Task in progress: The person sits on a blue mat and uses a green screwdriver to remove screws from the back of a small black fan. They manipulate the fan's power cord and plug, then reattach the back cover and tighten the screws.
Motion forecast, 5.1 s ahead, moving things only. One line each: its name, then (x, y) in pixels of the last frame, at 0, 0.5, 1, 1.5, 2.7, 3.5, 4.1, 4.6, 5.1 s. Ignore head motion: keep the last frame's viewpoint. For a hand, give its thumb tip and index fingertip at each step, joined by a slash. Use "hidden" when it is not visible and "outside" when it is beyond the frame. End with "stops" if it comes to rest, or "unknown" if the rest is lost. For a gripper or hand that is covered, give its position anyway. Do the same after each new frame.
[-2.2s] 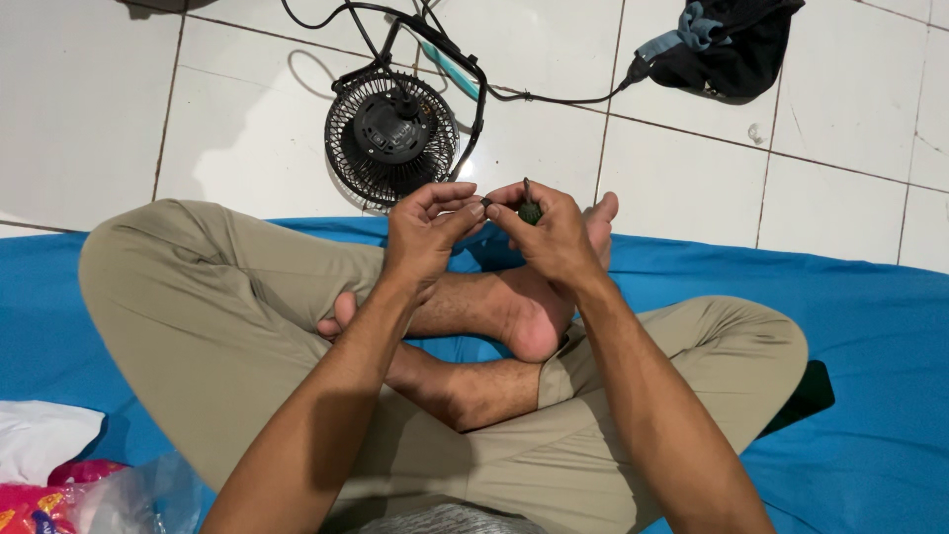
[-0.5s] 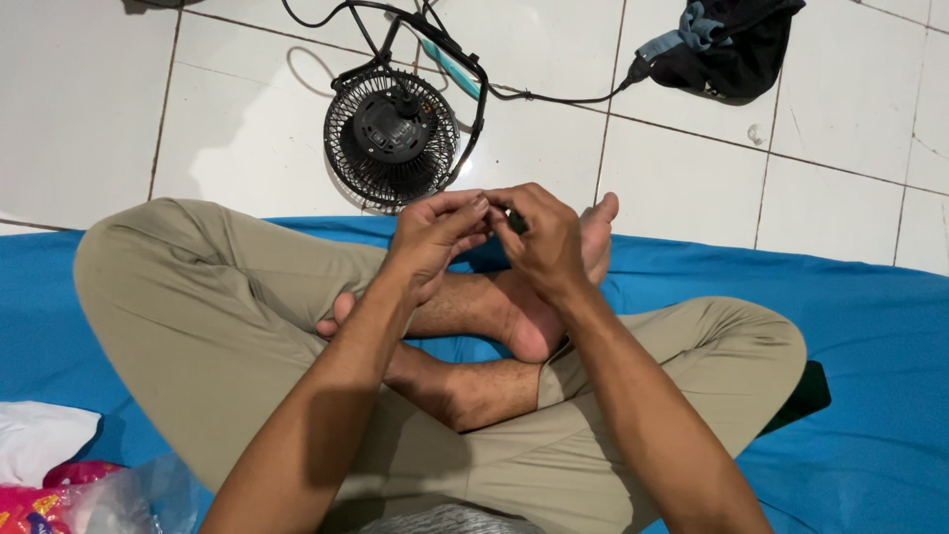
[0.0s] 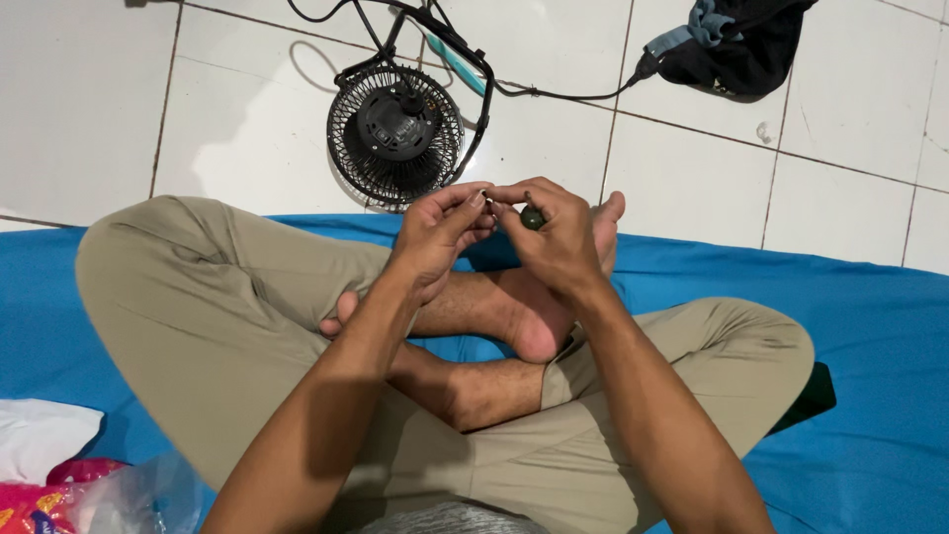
small black fan: (397, 126) (397, 126) (400, 122) (398, 121) (415, 122) (422, 126) (423, 94) (446, 72) (425, 83)
green-handled screwdriver: (531, 215) (537, 222) (490, 205) (492, 200) (497, 213) (508, 211) (517, 171) (524, 171) (512, 174)
small metal screw: (486, 197) (457, 191) hidden hidden hidden hidden hidden hidden hidden
left hand: (481, 199)/(493, 191) (460, 191)/(466, 189) (463, 195)/(462, 189) (454, 190)/(449, 180) (453, 175)/(456, 157) (419, 150)/(415, 133) (347, 48)/(356, 56) outside outside/(354, 28)
right hand: (499, 209)/(492, 192) (502, 196)/(500, 184) (486, 153)/(478, 147) (484, 142)/(479, 138) (485, 150)/(479, 151) (491, 156)/(487, 154) (503, 105)/(495, 107) (516, 112)/(509, 117) (497, 114)/(491, 115)

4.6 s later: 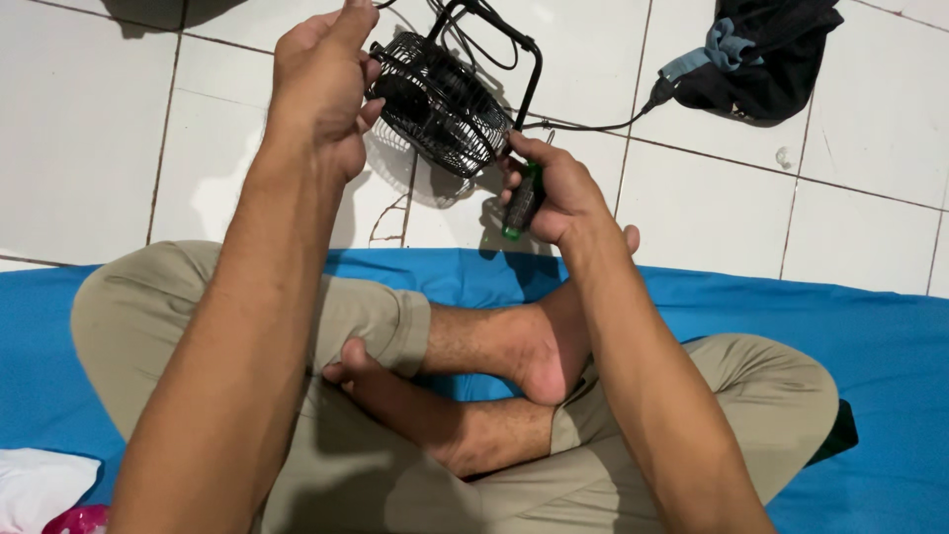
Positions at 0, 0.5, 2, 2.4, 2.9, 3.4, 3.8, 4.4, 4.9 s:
small black fan: (442, 101) (421, 111) (473, 71) (454, 84) (448, 85) (446, 84) (457, 84) (467, 87) (467, 87)
green-handled screwdriver: (525, 196) (513, 200) (550, 165) (537, 176) (532, 182) (530, 188) (534, 189) (548, 197) (559, 219)
left hand: outside/(372, 17) (333, 26)/(345, 55) (416, 136)/(403, 135) (416, 137)/(392, 128) (400, 134)/(390, 132) (402, 134)/(395, 137) (412, 145)/(406, 138) (475, 167)/(476, 182) (501, 191)/(503, 200)
right hand: (516, 136)/(508, 140) (496, 140)/(490, 140) (548, 105)/(541, 110) (530, 113)/(522, 114) (521, 120)/(516, 122) (522, 124)/(516, 127) (525, 126)/(519, 131) (536, 146)/(536, 151) (529, 195)/(523, 190)

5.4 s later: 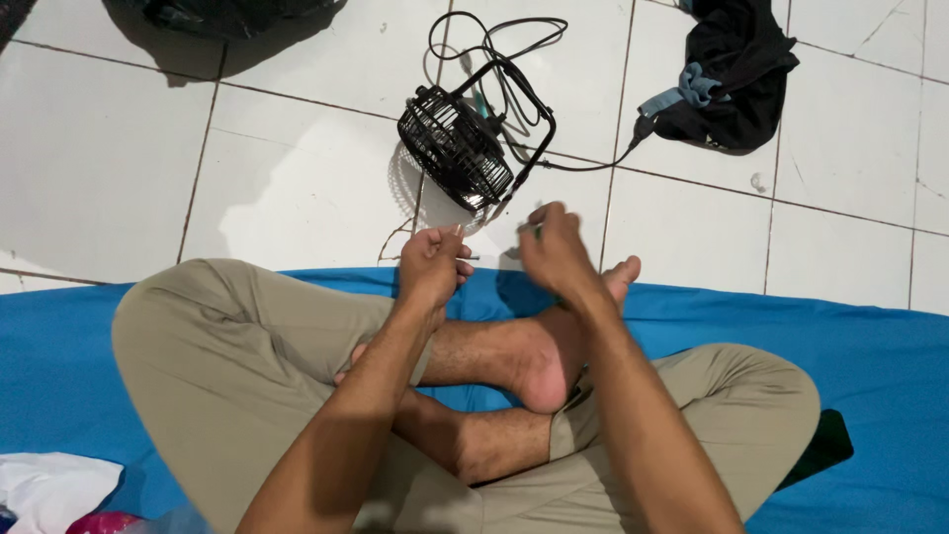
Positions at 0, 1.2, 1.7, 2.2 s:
green-handled screwdriver: (537, 227) (579, 238) stops
small metal screw: (458, 230) (480, 234) stops
left hand: (457, 230)/(461, 238) (479, 238)/(485, 246) (463, 237)/(480, 229) (465, 228)/(478, 230)
right hand: (523, 225)/(539, 217) (492, 243)/(485, 234) stops

